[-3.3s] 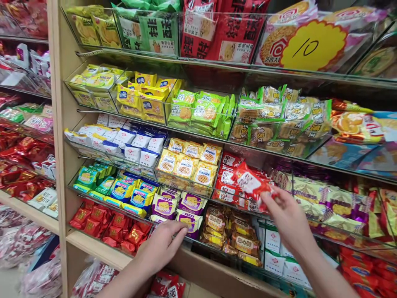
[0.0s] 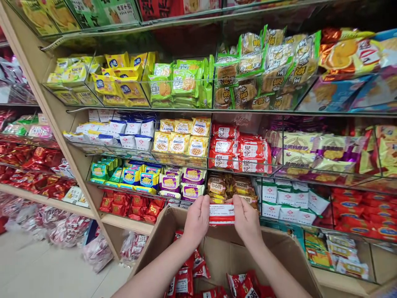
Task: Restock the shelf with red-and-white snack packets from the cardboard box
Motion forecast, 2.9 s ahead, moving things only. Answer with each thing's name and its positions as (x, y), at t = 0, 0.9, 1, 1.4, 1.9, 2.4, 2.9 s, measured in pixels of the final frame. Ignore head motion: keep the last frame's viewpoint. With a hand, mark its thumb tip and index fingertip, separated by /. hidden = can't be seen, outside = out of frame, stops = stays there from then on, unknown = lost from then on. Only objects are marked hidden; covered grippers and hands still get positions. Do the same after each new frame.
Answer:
red-and-white snack packet: (221, 214) (213, 206) (214, 208) (215, 210) (235, 185) hidden hidden
left hand: (208, 197)/(213, 207) (206, 198)/(207, 189) (207, 200)/(208, 196) (218, 220)/(216, 204) (186, 205)/(190, 195) (176, 207)/(179, 206) (177, 206)/(180, 206)
right hand: (233, 197)/(226, 205) (222, 212)/(221, 204) (223, 213)/(223, 206) (225, 213)/(224, 213) (243, 195)/(243, 184) (254, 128)/(253, 128) (245, 116)/(245, 116)

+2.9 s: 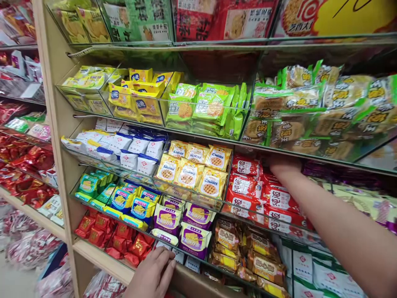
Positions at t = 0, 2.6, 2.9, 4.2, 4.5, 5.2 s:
red-and-white snack packet: hidden hidden hidden (234, 284) (232, 282) outside
left hand: (175, 262)/(178, 260) (175, 268)/(179, 266) (184, 283)/(189, 265) (226, 271)/(219, 243) (227, 284)/(224, 259) outside/(235, 261)

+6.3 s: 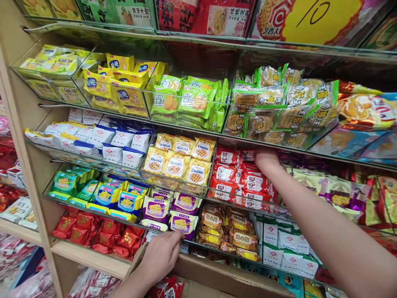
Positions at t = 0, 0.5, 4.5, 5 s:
red-and-white snack packet: (249, 156) (247, 158) (257, 160) (257, 160)
left hand: (177, 240)/(183, 243) (176, 241)/(181, 244) (180, 249)/(185, 246) (178, 251)/(185, 247)

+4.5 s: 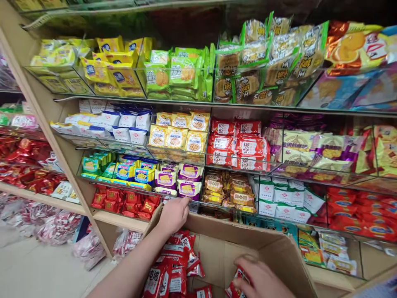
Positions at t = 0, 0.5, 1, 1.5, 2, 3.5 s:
red-and-white snack packet: hidden hidden (212, 237) (222, 225) (253, 163) (242, 130)
left hand: (186, 205)/(190, 204) (184, 206)/(190, 204) (207, 221)/(208, 209) (224, 226)/(223, 214) (196, 202)/(199, 197) (188, 203)/(191, 205)

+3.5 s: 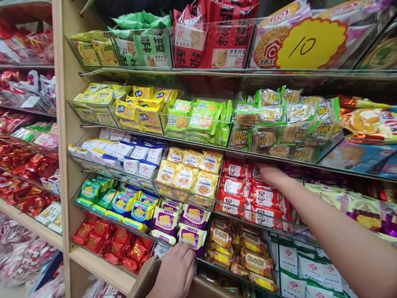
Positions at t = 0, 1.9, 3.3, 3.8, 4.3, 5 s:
red-and-white snack packet: (257, 173) (270, 175) hidden hidden hidden hidden
red-and-white snack packet: hidden (229, 287) (264, 173) (261, 175) hidden hidden
right hand: (257, 166)/(250, 163) (233, 296)/(232, 290) (272, 179)/(267, 170) (261, 175)/(258, 169) (237, 170)/(239, 159) (238, 167)/(241, 157)

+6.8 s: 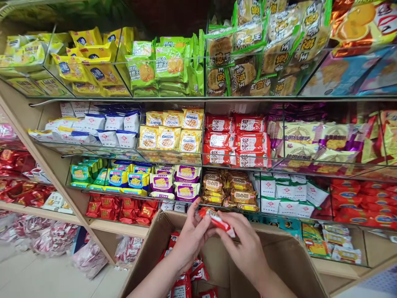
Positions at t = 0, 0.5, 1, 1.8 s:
red-and-white snack packet: (217, 221) (217, 225) (255, 136) (244, 122)
left hand: (207, 213)/(202, 200) (202, 213)/(207, 208) (188, 210)/(191, 207) (186, 213)/(190, 212)
right hand: (222, 231)/(219, 218) (221, 231)/(222, 221) (266, 145)/(268, 134) (255, 119)/(251, 122)

